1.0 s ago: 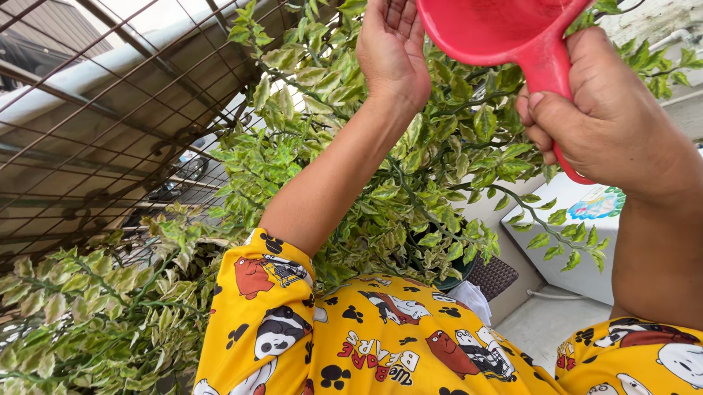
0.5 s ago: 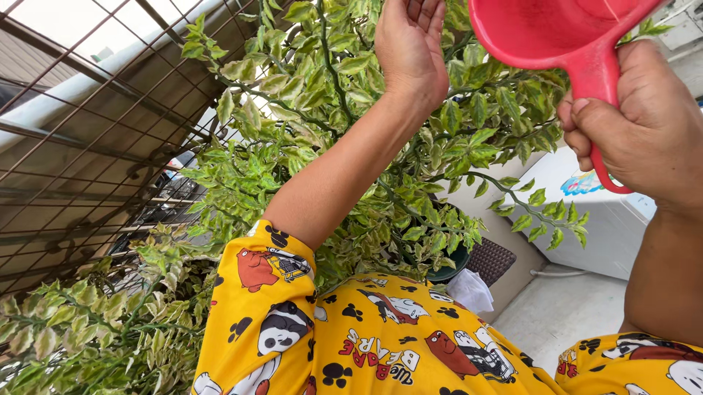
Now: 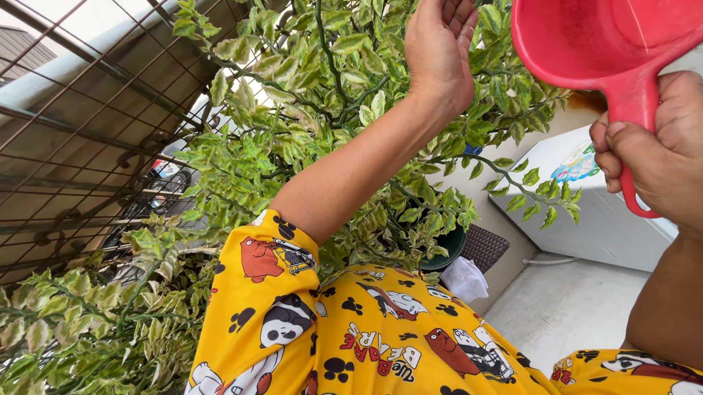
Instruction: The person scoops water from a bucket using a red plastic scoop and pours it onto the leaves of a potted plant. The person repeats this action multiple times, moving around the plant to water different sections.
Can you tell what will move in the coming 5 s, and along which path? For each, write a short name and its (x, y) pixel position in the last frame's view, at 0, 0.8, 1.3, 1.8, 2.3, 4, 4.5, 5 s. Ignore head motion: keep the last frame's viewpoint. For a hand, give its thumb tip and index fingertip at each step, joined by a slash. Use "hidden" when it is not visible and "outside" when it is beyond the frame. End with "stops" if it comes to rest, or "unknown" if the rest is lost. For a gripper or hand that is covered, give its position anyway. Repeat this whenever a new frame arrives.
red plastic scoop: (613, 46) (581, 54) (506, 49) (430, 51) (406, 64) (533, 10) outside (408, 22)
left hand: outside (418, 2)/outside (340, 15)/outside (310, 16)/(329, 5) (264, 30)/(285, 10) unknown
right hand: (614, 122)/(602, 122) (594, 140)/(596, 112) (527, 130)/(526, 101) (465, 125)/(459, 90) (445, 143)/(448, 119) (552, 77)/(557, 45) (507, 57)/(511, 13) (442, 88)/(450, 55)

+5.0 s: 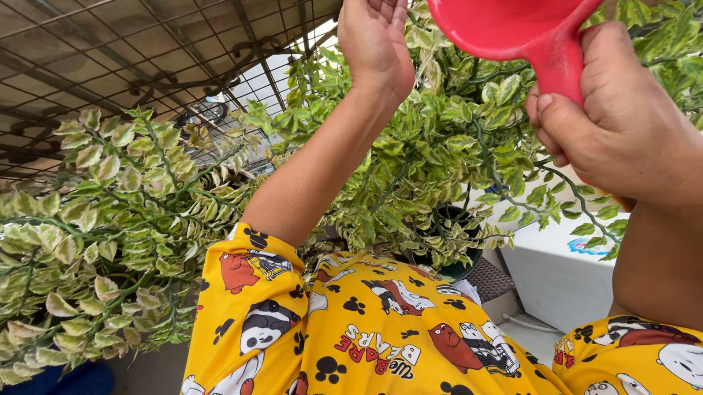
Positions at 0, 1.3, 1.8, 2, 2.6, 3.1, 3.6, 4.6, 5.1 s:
red plastic scoop: (525, 27) (666, 104) (700, 91) outside outside (659, 266) (607, 367) (449, 307) (420, 287)
left hand: outside (490, 24)/(520, 5) (497, 3)/outside outside (458, 51)/(489, 48) (444, 122)/(481, 105) (518, 266)/(547, 251) (437, 285)/(441, 278) (407, 257)/(410, 253)
right hand: (543, 98)/(559, 67) (627, 201)/(646, 167) (645, 177)/(689, 155) (653, 150)/outside (653, 174)/outside (648, 315)/(629, 281) outside/(566, 370) (433, 319)/(428, 319) (409, 300)/(406, 299)

